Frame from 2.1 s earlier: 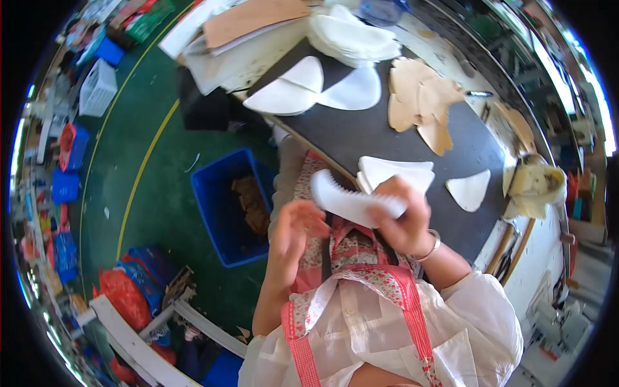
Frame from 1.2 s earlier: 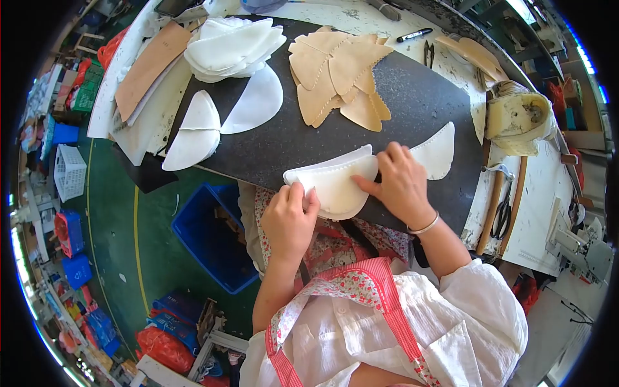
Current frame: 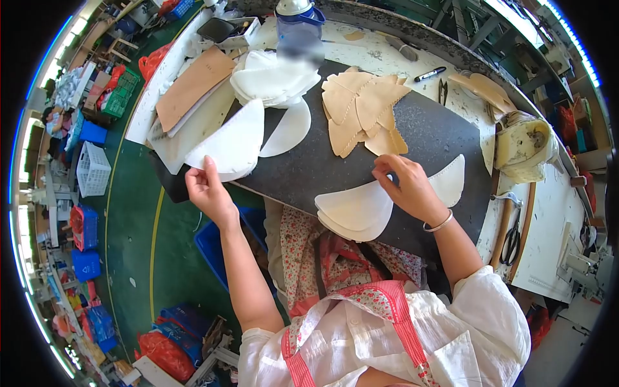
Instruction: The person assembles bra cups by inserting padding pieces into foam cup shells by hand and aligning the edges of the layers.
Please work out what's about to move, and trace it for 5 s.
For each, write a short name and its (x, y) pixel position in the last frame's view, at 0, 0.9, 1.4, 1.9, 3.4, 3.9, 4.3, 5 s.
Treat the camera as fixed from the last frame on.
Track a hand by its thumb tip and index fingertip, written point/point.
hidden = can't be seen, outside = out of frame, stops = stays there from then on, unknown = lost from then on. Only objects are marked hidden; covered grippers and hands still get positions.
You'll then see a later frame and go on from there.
translucent half-moon piece: (289, 130) (299, 122) (295, 121) (299, 138) stops
white foam cup shell: (232, 143) (271, 77) stops
white serrated padding piece: hidden hidden hidden (364, 97) (266, 263) (248, 309) (219, 327) (206, 317)
tan backing paper: hidden hidden hidden (364, 97) (262, 260) (259, 305) (264, 287) hidden
left hand: (205, 159)/(207, 168) (310, 130)/(285, 118) (313, 152)/(306, 135) (319, 162)/(312, 148) (322, 300)/(301, 288) (230, 313)/(241, 313) (186, 330)/(199, 333) (210, 334)/(209, 321)
right hand: (379, 175)/(381, 165) (342, 141)/(346, 134) (345, 120)/(349, 117) (346, 122)/(343, 120) (306, 298)/(318, 301) (274, 296)/(275, 293) (251, 259)/(259, 264) (217, 303)/(211, 301)

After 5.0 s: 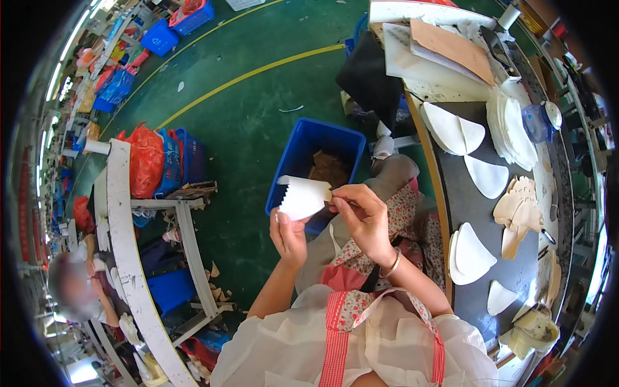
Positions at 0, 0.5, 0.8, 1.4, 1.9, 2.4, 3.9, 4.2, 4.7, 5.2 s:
white serrated padding piece: (302, 196) (327, 201) (296, 208) (470, 254) (478, 250) (486, 255) hidden hidden hidden hidden
white foam cup shell: (473, 252) (473, 252) (473, 252) (473, 252) (473, 252) (480, 258) (526, 168) (516, 129) (517, 134) (517, 134)
left hand: (279, 213)/(292, 201) (304, 221)/(319, 213) (260, 221)/(270, 207) (448, 276)/(458, 242) (465, 237)/(459, 238) (473, 246)/(473, 242) (433, 197)/(437, 187) (468, 259)/(476, 246) (508, 253)/(513, 245) (533, 246)/(534, 235)
right hand: (339, 201)/(337, 194) (354, 206)/(348, 200) (351, 197)/(350, 193) (479, 267)/(486, 269) (487, 263)/(489, 274) (496, 266)/(509, 268) (538, 183)/(542, 178) (533, 137)/(545, 131) (518, 230)/(520, 227) (543, 241)/(547, 235)

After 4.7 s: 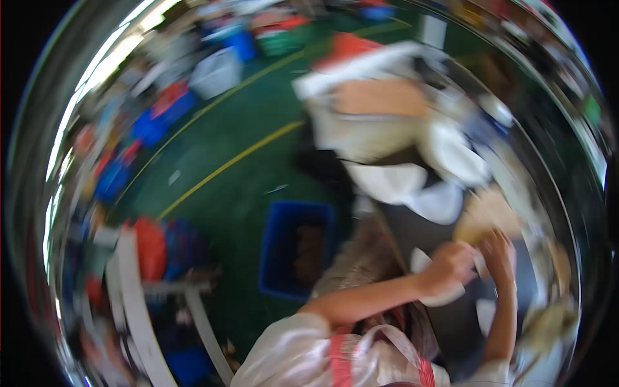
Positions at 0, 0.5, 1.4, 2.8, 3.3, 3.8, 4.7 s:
white serrated padding piece: hidden (481, 246) (352, 266) (256, 278) (424, 271) (496, 284) (431, 278)
tan backing paper: hidden (481, 246) (350, 264) (288, 260) hidden hidden hidden
left hand: (470, 275)/(472, 264) (496, 257)/(495, 245) (358, 313)/(347, 293) (235, 282)/(244, 271) (341, 286)/(335, 261) (451, 239)/(452, 212) (422, 266)/(412, 266)
right hand: (486, 244)/(488, 240) (505, 247)/(508, 239) (366, 303)/(386, 307) (296, 276)/(292, 257) (435, 279)/(439, 278) (498, 292)/(504, 292) (446, 287)/(453, 290)

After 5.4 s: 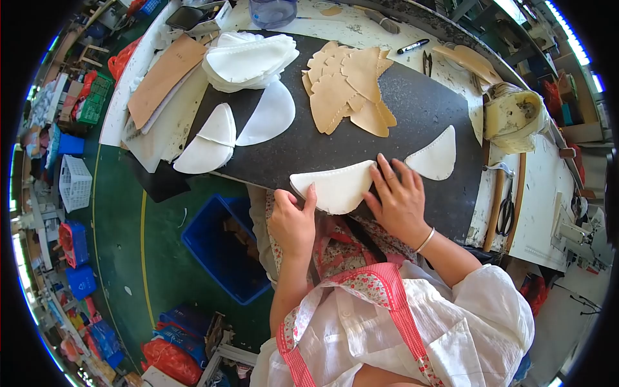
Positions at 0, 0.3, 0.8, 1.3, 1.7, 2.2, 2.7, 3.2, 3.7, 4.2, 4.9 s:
white foam cup shell: (335, 189) (334, 201) (342, 211) (338, 187) hidden hidden hidden hidden hidden hidden hidden
white foam cup shell: hidden hidden (347, 204) (431, 129) (349, 181) (347, 179) (350, 186) stops
white serrated padding piece: hidden hidden hidden hidden hidden hidden hidden (375, 126) (302, 181) (282, 241) (228, 305)
tan backing paper: hidden hidden hidden hidden hidden hidden hidden (377, 124) (322, 188) (273, 245) (265, 252)
left hand: (312, 188)/(292, 201) (312, 209)/(317, 209) (334, 221)/(340, 207) (308, 190)/(302, 191) (320, 200)/(301, 182) (332, 201)/(339, 191) (342, 202)/(342, 199) (354, 141)/(339, 123) (283, 193)/(277, 193) (317, 299)/(297, 282) (191, 321)/(204, 319)
right hand: (370, 193)/(379, 166) (351, 211)/(353, 192) (354, 222)/(354, 211) (470, 137)/(466, 134) (390, 169)/(392, 169) (379, 174)/(382, 169) (397, 106)/(396, 100) (386, 145)/(383, 123) (352, 190)/(358, 191) (300, 304)/(317, 286) (274, 232)/(278, 233)

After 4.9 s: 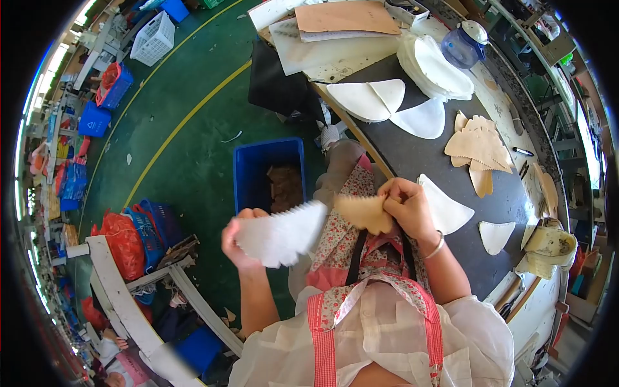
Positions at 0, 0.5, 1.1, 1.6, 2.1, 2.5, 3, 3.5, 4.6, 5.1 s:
white serrated padding piece: (280, 235) (279, 225) (445, 209) (442, 206) (447, 208) (447, 208) hidden hidden hidden hidden
white foam cup shell: (495, 236) (495, 236) (495, 236) (495, 236) (497, 231) (508, 233) (441, 207) (502, 221) (498, 243) (498, 243)
white serrated padding piece: hidden hidden hidden hidden hidden hidden hidden hidden (508, 143) (469, 204)
tan backing paper: hidden hidden hidden hidden hidden hidden hidden hidden (508, 143) (469, 204)
left hand: (229, 224)/(245, 232) (269, 237)/(280, 222) (434, 195)/(421, 199) (438, 200)/(425, 196) (442, 227)/(445, 213) (442, 235)/(448, 216) (444, 231)/(443, 222) (441, 234)/(448, 216) (455, 233)/(461, 217) (456, 261)/(459, 242)
right hand: (386, 202)/(394, 205) (301, 253)/(296, 229) (468, 214)/(474, 223) (462, 215)/(472, 221) (490, 237)/(500, 229) (540, 259)/(538, 252) (465, 242)/(480, 229) (517, 237)/(519, 233) (505, 179)/(508, 165) (453, 246)/(461, 250)

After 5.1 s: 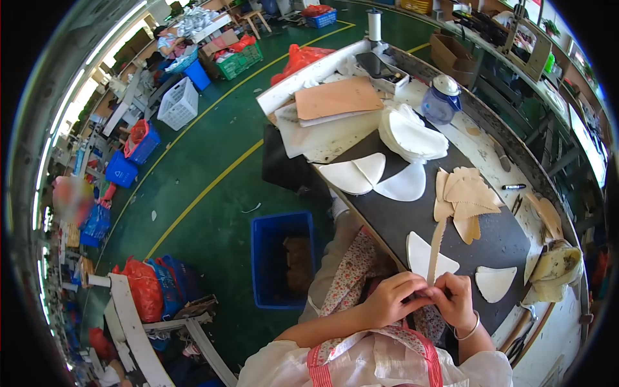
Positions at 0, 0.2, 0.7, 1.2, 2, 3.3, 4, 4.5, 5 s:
white serrated padding piece: (435, 252) (418, 260) (375, 281) (311, 279) (375, 274) (424, 256) (437, 264) (424, 246) (430, 255)
tan backing paper: (435, 252) (418, 260) (392, 290) (392, 279) hidden hidden hidden hidden hidden
white foam cup shell: (426, 256) (426, 256) (426, 256) (426, 256) (426, 256) (425, 258) (437, 264) (422, 249) (429, 256)
white foam cup shell: hidden hidden hidden hidden hidden hidden (441, 265) (492, 250) (491, 251)
left hand: (428, 303)/(426, 285) (413, 310)/(413, 292) (352, 275)/(364, 273) (268, 258)/(279, 257) (347, 280)/(352, 265) (402, 265)/(390, 271) (430, 267)/(433, 266) (399, 245)/(394, 254) (418, 252)/(418, 242)
right hand: (424, 290)/(434, 293) (408, 299)/(419, 299) (400, 303)/(404, 301) (406, 247)/(409, 255) (380, 282)/(388, 276) (411, 275)/(420, 259) (442, 271)/(443, 268) (518, 255)/(514, 253) (519, 264)/(520, 262)

